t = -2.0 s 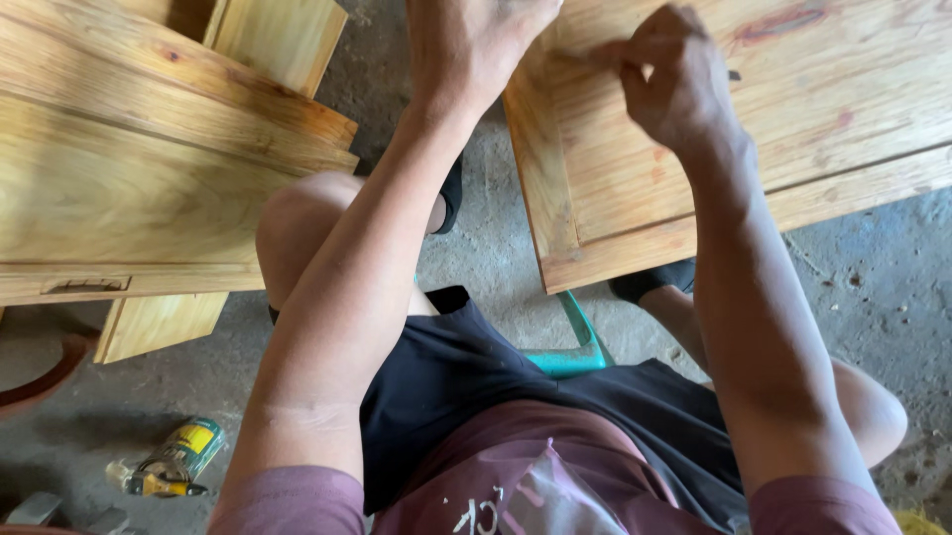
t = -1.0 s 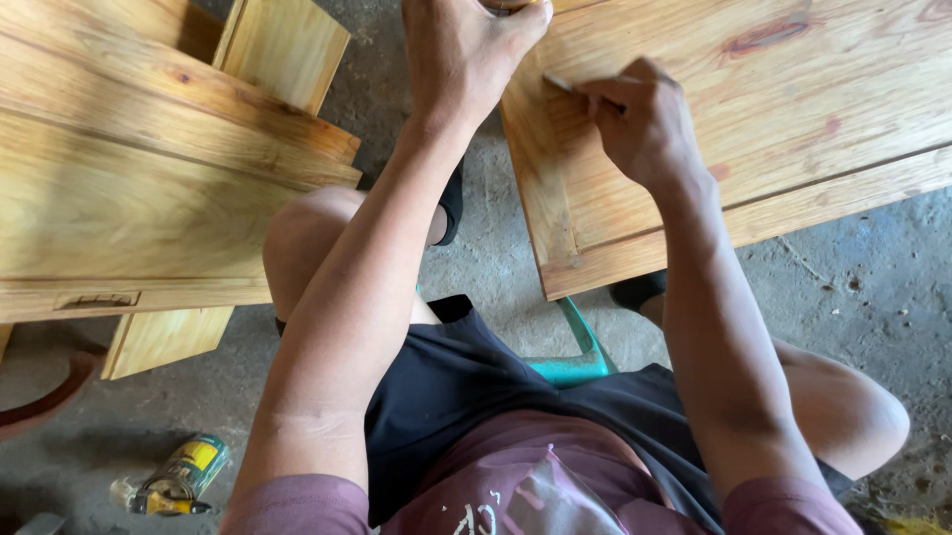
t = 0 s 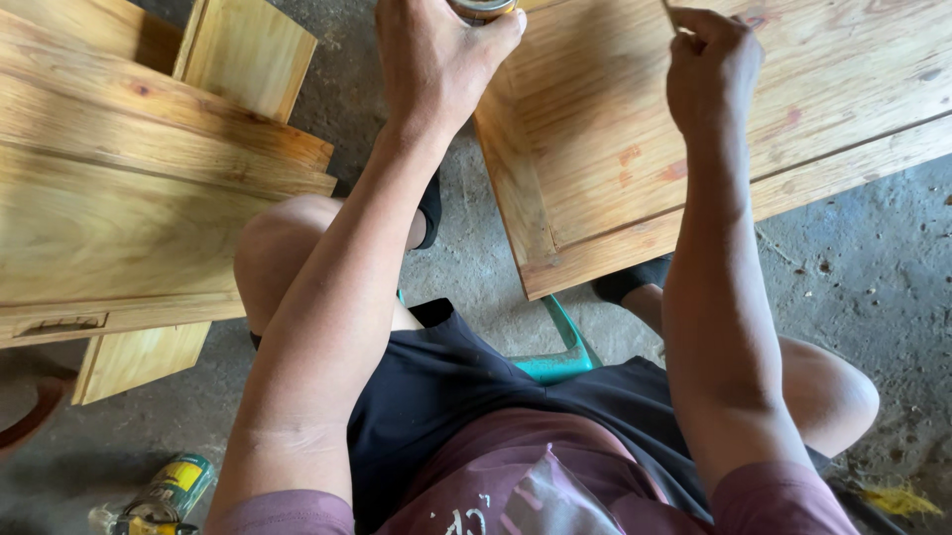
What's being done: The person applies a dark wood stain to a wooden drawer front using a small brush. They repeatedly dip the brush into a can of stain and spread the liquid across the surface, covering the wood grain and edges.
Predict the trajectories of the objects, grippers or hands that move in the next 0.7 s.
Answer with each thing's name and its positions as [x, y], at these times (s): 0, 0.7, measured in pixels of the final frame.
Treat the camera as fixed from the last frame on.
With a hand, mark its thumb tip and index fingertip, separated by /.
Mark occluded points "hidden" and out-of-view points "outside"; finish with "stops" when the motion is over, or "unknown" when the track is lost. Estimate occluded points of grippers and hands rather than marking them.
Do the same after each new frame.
small knife-like stain applicator: [677, 25] [561, 72]
right hand: [673, 37]/[664, 6] [598, 83]/[582, 61]

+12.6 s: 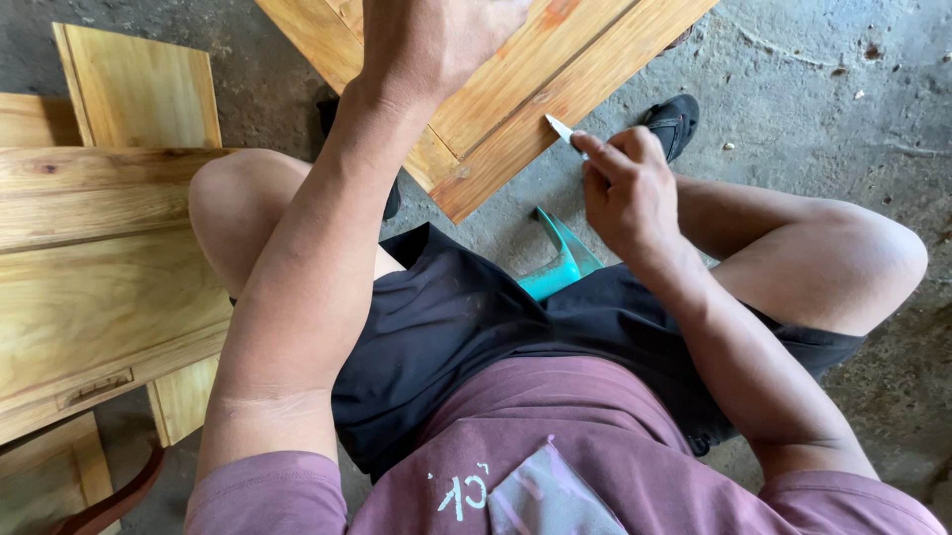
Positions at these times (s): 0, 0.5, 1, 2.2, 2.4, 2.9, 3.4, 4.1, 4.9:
small open can of wood stain: hidden hidden outside outside outside outside outside [560, 247] [339, 92]
small knife-like stain applicator: [580, 146] [553, 173] [680, 90] [727, 14] [695, 46] [691, 59] [689, 28] outside [609, 17]
framed wooden drawer front panel: [528, 30] [528, 30] [528, 30] [528, 30] [528, 30] [528, 30] [528, 30] outside outside
right hand: [589, 163]/[574, 141] [567, 192]/[552, 168] [676, 104]/[672, 81] [738, 33]/[732, 3] [701, 72]/[691, 52] [703, 71]/[690, 73] [699, 50]/[685, 26] outside [621, 19]/[628, 15]

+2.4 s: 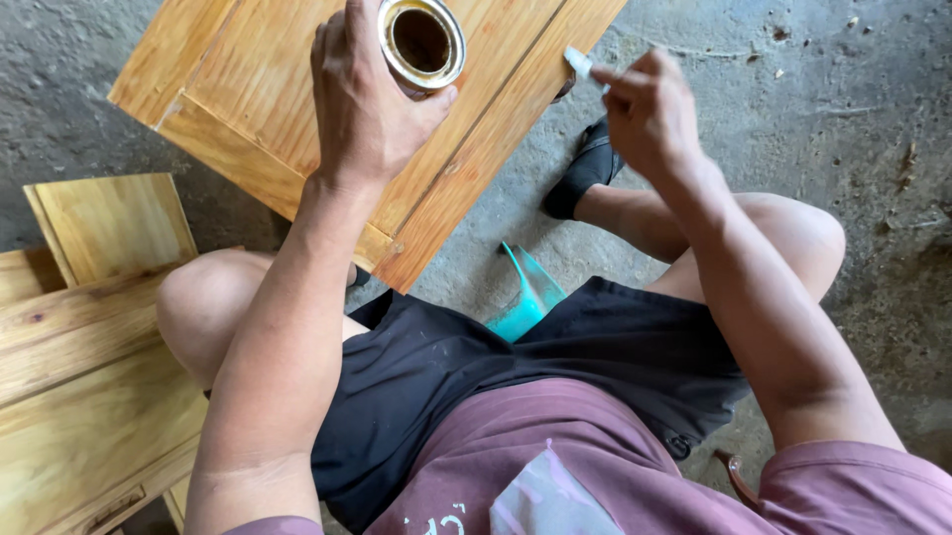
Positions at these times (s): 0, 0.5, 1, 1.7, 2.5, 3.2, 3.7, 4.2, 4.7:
small open can of wood stain: [419, 48] [421, 46] [404, 42] [515, 278] [283, 183] outside outside outside outside
small knife-like stain applicator: [598, 74] [598, 85] [585, 62] outside [515, 66] outside outside outside [441, 8]
framed wooden drawer front panel: [416, 7] [416, 7] [416, 7] outside outside outside stops
left hand: [444, 89]/[391, 2] [452, 87]/[398, 2] [439, 82]/[381, 1] [543, 310]/[507, 254] [317, 186]/[260, 154] [301, 2]/outside [308, 1]/outside [315, 2]/outside [347, 6]/outside
right hand: [609, 95]/[596, 80] [611, 94]/[600, 98] [600, 79]/[582, 62] outside [526, 66]/[530, 62] outside [446, 6]/outside [423, 3]/outside [474, 14]/outside

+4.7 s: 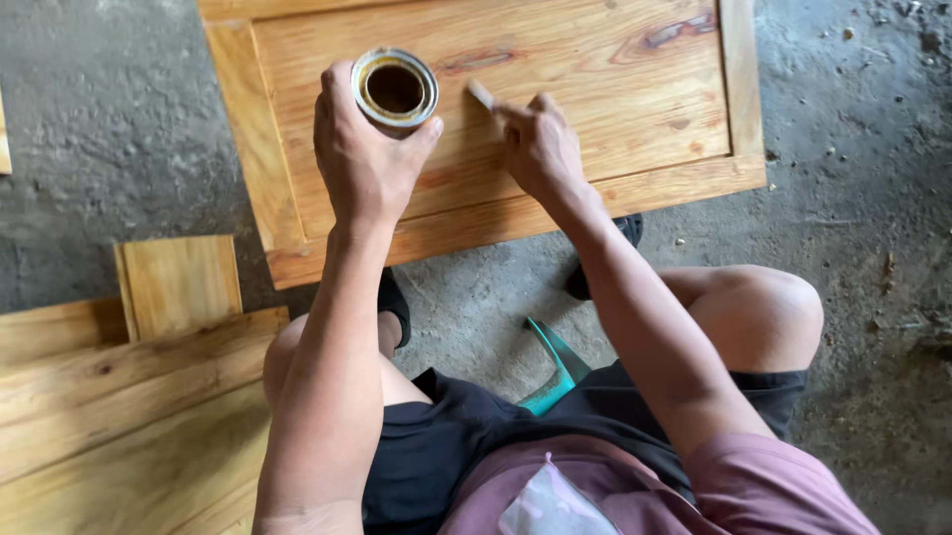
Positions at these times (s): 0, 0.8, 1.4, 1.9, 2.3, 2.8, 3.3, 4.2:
small open can of wood stain: [394, 92] [457, 94] [486, 102] [534, 123] [534, 107] stops
small knife-like stain applicator: [495, 108] [678, 61] [612, 100] [582, 132] [717, 86] [722, 56] [685, 53] [699, 46]
left hand: [436, 119]/[368, 68] [490, 130]/[440, 71] [501, 128]/[474, 58] [540, 144]/[531, 71] [552, 138]/[527, 69] stops
right hand: [525, 117]/[512, 98] [684, 84]/[673, 51] [641, 117]/[613, 101] [601, 138]/[594, 133] [724, 93]/[725, 75] [722, 77]/[723, 61] [695, 77]/[691, 55] [713, 69]/[707, 38]

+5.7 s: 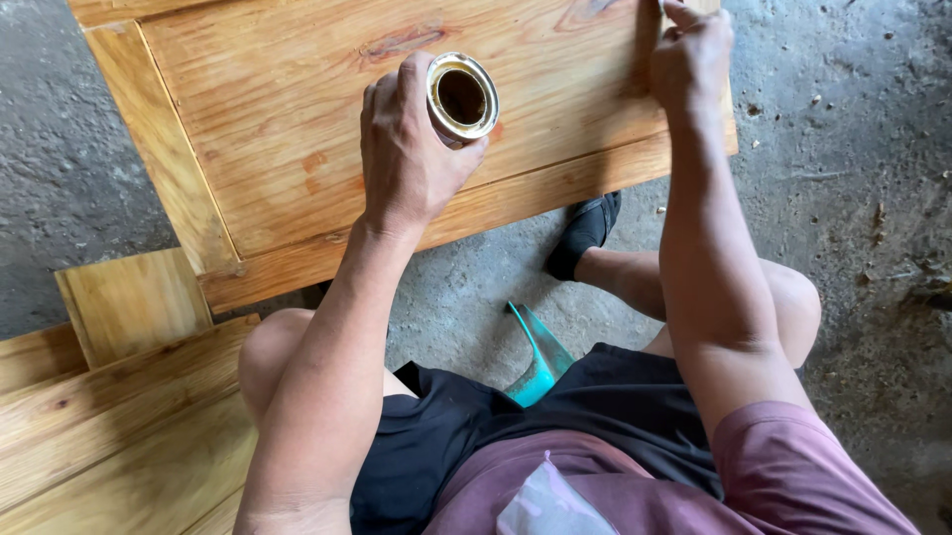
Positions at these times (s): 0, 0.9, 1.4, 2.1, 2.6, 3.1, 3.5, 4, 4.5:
small open can of wood stain: [460, 100] [459, 100] [462, 101] [461, 102] [472, 112] [477, 112] [475, 118] [479, 116] [469, 114]
small knife-like stain applicator: [665, 9] [630, 9] [671, 5] [687, 8] outside [689, 7] [667, 19] [637, 34] [611, 108]
left hand: [481, 129]/[437, 62] [483, 129]/[440, 62] [486, 128]/[442, 65] [483, 131]/[441, 67] [495, 139]/[453, 74] [499, 143]/[463, 80] [497, 146]/[459, 80] [498, 144]/[455, 66] [499, 153]/[446, 64]
right hand: [670, 30]/[655, 1] [663, 32]/[642, 7] [695, 18]/outside [702, 21]/[688, 4] [715, 7]/outside [709, 9]/outside [693, 20]/outside [674, 20]/[653, 5] [603, 114]/[565, 105]

